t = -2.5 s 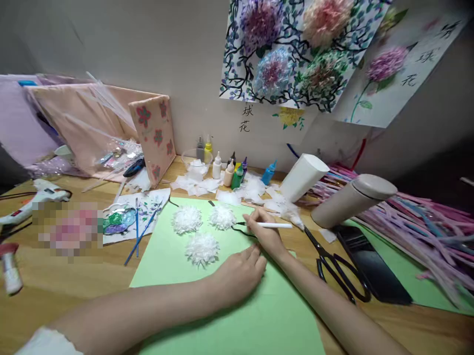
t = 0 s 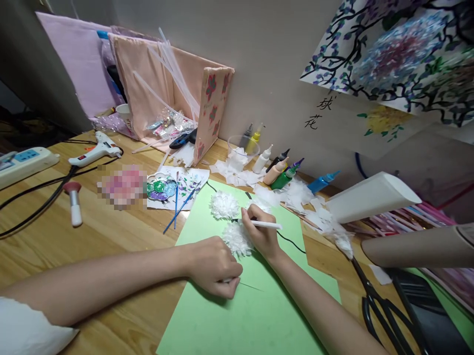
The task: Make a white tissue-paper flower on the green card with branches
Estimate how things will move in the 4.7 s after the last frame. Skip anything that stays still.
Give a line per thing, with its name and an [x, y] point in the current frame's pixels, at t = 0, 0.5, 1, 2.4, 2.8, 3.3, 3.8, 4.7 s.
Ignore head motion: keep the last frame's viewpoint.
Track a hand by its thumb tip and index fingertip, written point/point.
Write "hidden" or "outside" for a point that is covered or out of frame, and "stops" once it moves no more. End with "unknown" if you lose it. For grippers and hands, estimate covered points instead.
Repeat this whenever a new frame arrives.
white brush pen with black tip: [259, 224] [259, 223] [259, 225] [259, 227] [259, 226] [259, 223] [258, 221] [272, 226]
small white pen cap: [226, 281] [226, 282] [226, 282] [226, 282] [225, 281] [227, 279] [236, 278] hidden
left hand: [231, 278]/[223, 280] [231, 277]/[223, 280] [231, 277]/[223, 279] [231, 278]/[222, 278] [230, 279]/[221, 279] [232, 279]/[223, 279] [241, 282]/[230, 278] [247, 309]/[251, 292]
right hand: [242, 210]/[253, 226] [243, 209]/[254, 225] [242, 209]/[253, 225] [244, 213]/[254, 227] [243, 213]/[254, 228] [244, 211]/[254, 227] [243, 209]/[252, 224] [257, 209]/[261, 225]

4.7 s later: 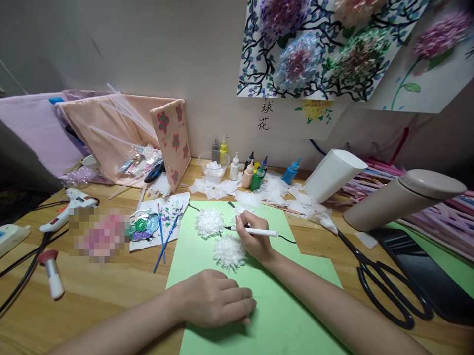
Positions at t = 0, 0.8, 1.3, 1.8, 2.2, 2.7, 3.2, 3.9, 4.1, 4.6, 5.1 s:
white brush pen with black tip: [253, 231] [280, 246] [285, 248] [285, 258] [284, 256] [285, 241] [316, 219] [300, 228] [301, 229] [298, 231] [304, 229]
small white pen cap: hidden [246, 297] [226, 252] [225, 254] [233, 259] [231, 282] [240, 295] [293, 282] stops
left hand: [249, 325]/[251, 304] [247, 307]/[253, 292] [228, 256]/[225, 258] [224, 257]/[220, 267] [231, 264]/[230, 268] [229, 282]/[224, 293] [236, 293]/[234, 303] [292, 286]/[287, 283] [293, 286]/[288, 281] [291, 287]/[287, 281] [292, 283]/[286, 275]
right hand: [236, 219]/[244, 233] [261, 236]/[266, 251] [264, 243]/[267, 250] [267, 251]/[268, 249] [266, 249]/[265, 251] [272, 229]/[274, 250] [305, 206]/[289, 219] [280, 221]/[279, 220] [277, 222]/[284, 225] [276, 222]/[278, 225] [285, 216]/[286, 224]

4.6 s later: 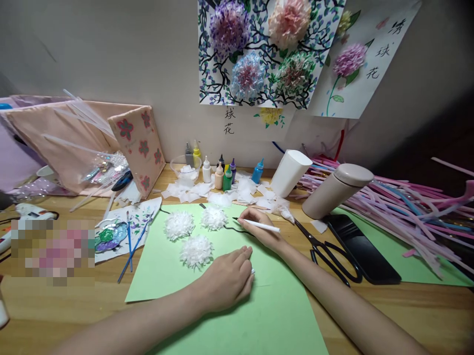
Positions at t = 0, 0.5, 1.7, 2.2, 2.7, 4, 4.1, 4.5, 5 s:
white brush pen with black tip: [258, 225] [262, 222] [254, 235] [261, 225] [260, 223] [260, 224] stops
small white pen cap: [253, 273] [253, 271] [234, 304] [233, 305] [232, 300] stops
left hand: [251, 277]/[249, 272] [253, 273]/[250, 267] [232, 311]/[230, 307] [231, 311]/[228, 309] [230, 306]/[228, 304] stops
right hand: [240, 220]/[242, 222] [246, 213]/[248, 220] [245, 219]/[244, 240] [242, 217]/[247, 218] [241, 215]/[251, 225] [246, 225]/[254, 228] [247, 226]/[254, 228] [247, 230]/[255, 231] [248, 234]/[257, 234]

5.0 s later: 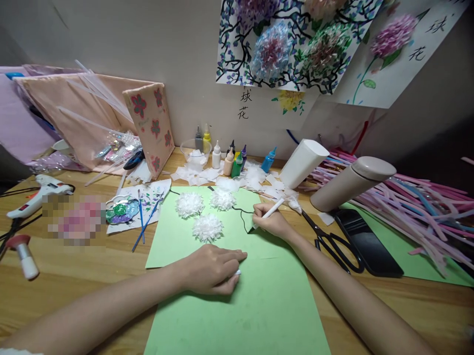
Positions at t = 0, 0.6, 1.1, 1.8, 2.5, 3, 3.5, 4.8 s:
right hand: [255, 220]/[265, 220] [248, 212]/[255, 217] [250, 206]/[256, 213] [248, 205]/[254, 213] [248, 208]/[256, 215] [249, 210]/[257, 216] [250, 211]/[258, 216] [251, 217]/[260, 221]

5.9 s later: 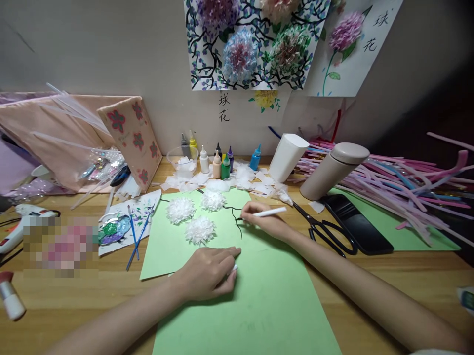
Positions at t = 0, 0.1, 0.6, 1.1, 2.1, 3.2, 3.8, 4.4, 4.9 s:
white brush pen with black tip: [262, 214] [265, 223] [266, 223] [268, 223] [268, 229] [262, 219] [253, 206] [255, 209] [255, 210]
right hand: [242, 214]/[244, 218] [243, 224]/[246, 224] [244, 219]/[253, 227] [247, 222]/[256, 229] [248, 229]/[258, 235] [250, 217]/[246, 210] [240, 206]/[242, 206] [241, 210]/[242, 209] [241, 211]/[243, 210]

